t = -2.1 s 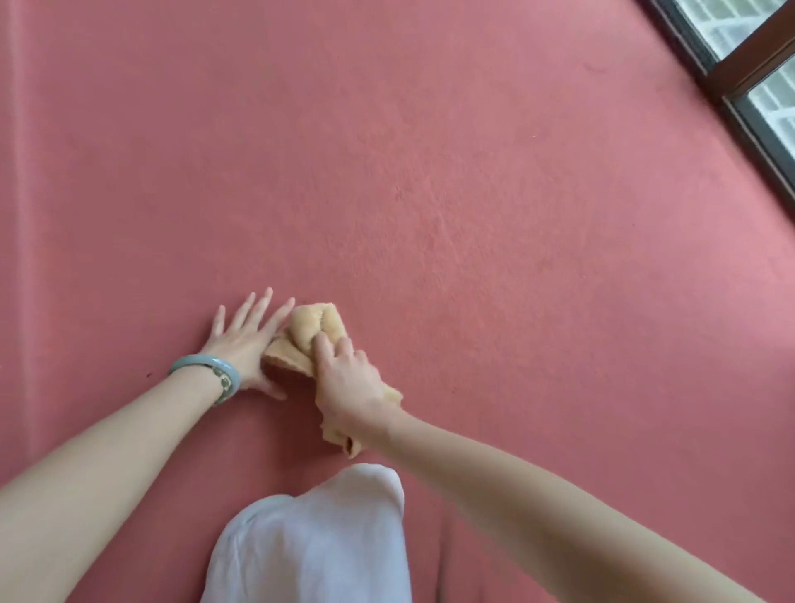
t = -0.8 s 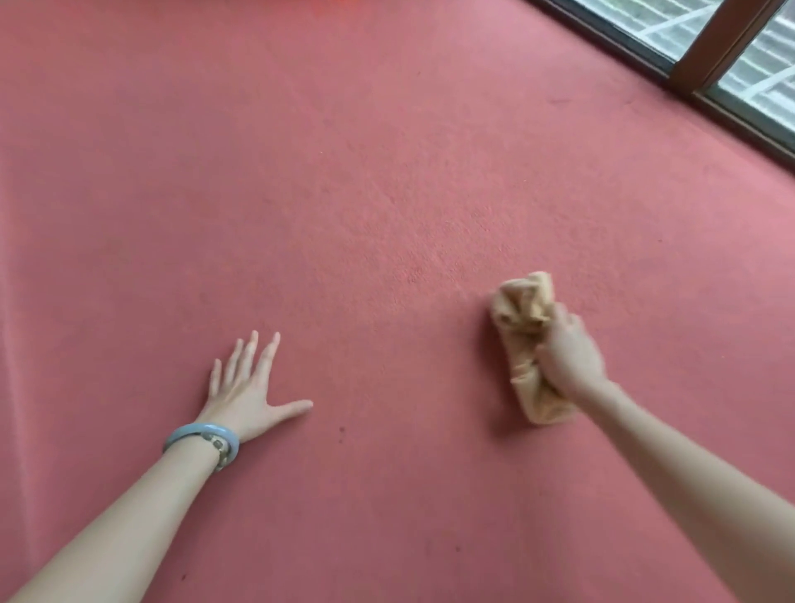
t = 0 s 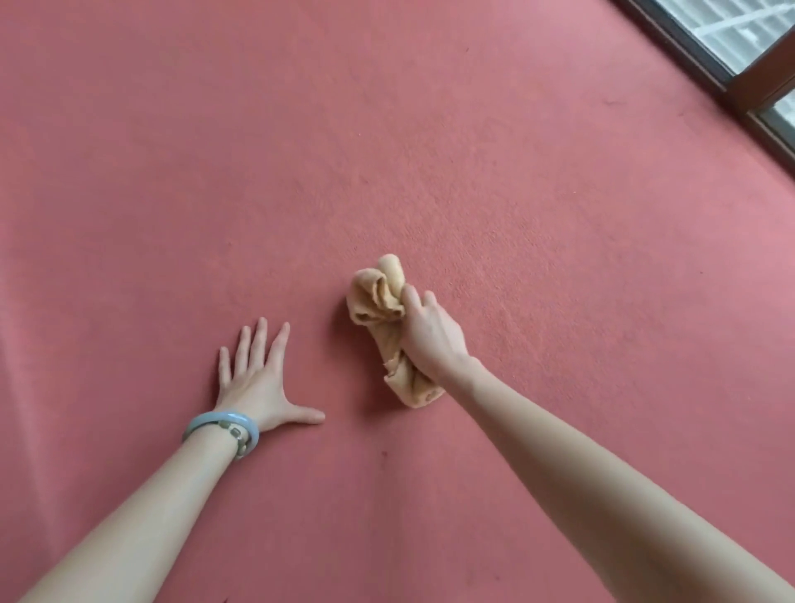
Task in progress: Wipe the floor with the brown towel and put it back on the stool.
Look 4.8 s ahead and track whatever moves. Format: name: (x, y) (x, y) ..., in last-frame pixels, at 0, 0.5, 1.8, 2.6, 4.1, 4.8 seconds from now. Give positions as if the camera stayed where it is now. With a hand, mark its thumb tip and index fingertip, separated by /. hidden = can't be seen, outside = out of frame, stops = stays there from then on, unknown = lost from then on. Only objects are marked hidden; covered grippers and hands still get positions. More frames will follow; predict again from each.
brown towel: (394, 331) (538, 296) (333, 238) (487, 117) (421, 104) (434, 70)
left hand: (328, 415)/(282, 318) (329, 413)/(281, 317) (337, 392)/(287, 304) (356, 259)/(301, 188) (294, 195)/(238, 127) (247, 145)/(183, 95)
right hand: (402, 311)/(403, 302) (543, 285)/(563, 259) (331, 231)/(320, 216) (490, 94)/(487, 96) (422, 87)/(423, 80) (439, 54)/(442, 51)

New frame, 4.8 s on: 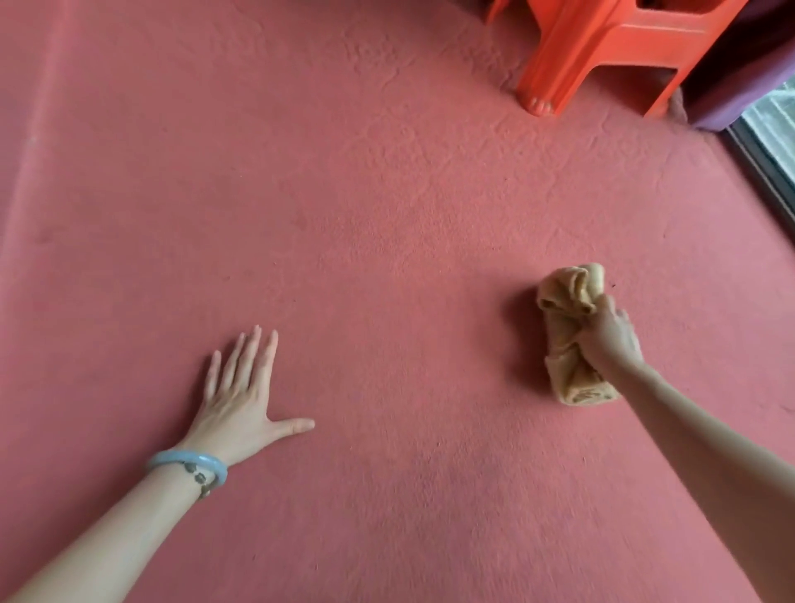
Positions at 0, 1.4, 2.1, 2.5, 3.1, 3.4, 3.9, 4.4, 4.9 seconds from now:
brown towel: (576, 334) (414, 251) (495, 204) (381, 189) (405, 136) (423, 130) (263, 151) (439, 84) (273, 149)
left hand: (317, 423)/(260, 325) (286, 354)/(245, 277) (287, 359)/(249, 289) (292, 351)/(248, 273) (290, 280)/(228, 213) (299, 256)/(224, 198) (298, 258)/(224, 199) (301, 255)/(223, 196) (297, 260)/(229, 194)
right hand: (590, 324)/(592, 313) (418, 244)/(428, 215) (507, 192)/(511, 185) (385, 181)/(385, 160) (397, 121)/(405, 110) (416, 114)/(425, 102) (252, 140)/(248, 120) (434, 65)/(441, 58) (268, 135)/(254, 122)

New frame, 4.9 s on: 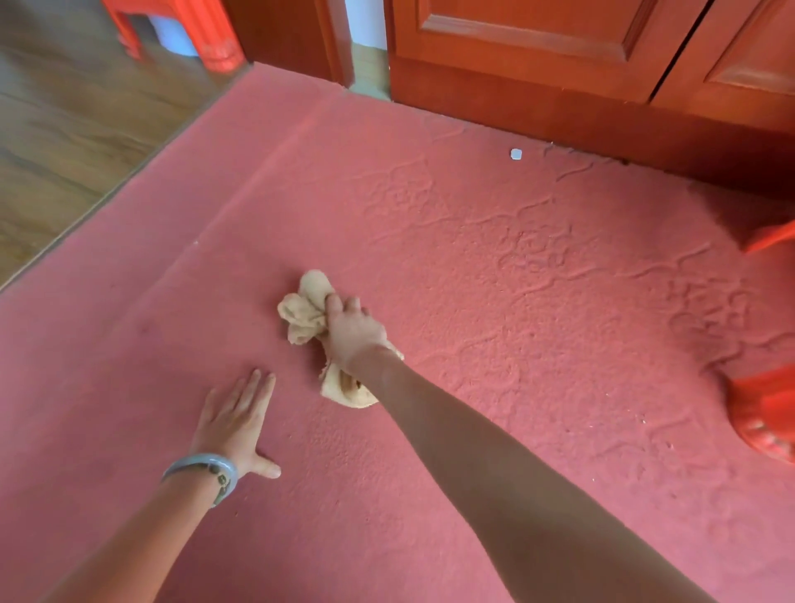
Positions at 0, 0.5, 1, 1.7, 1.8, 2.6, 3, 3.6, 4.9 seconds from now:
brown towel: (334, 339) (626, 325) (443, 274) (557, 262) (584, 271) (564, 340) (472, 354) (536, 373) (298, 263)
left hand: (283, 467)/(269, 366) (323, 408)/(303, 315) (343, 359)/(317, 285) (328, 342)/(314, 271) (328, 341)/(313, 270) (325, 344)/(315, 274) (325, 344)/(315, 276) (325, 345)/(315, 277) (216, 195)/(203, 227)
right hand: (334, 327)/(336, 303) (633, 301)/(655, 294) (447, 262)/(465, 237) (559, 246)/(579, 237) (583, 253)/(612, 241) (573, 325)/(582, 318) (472, 360)/(480, 321) (551, 351)/(554, 346) (312, 227)/(336, 220)

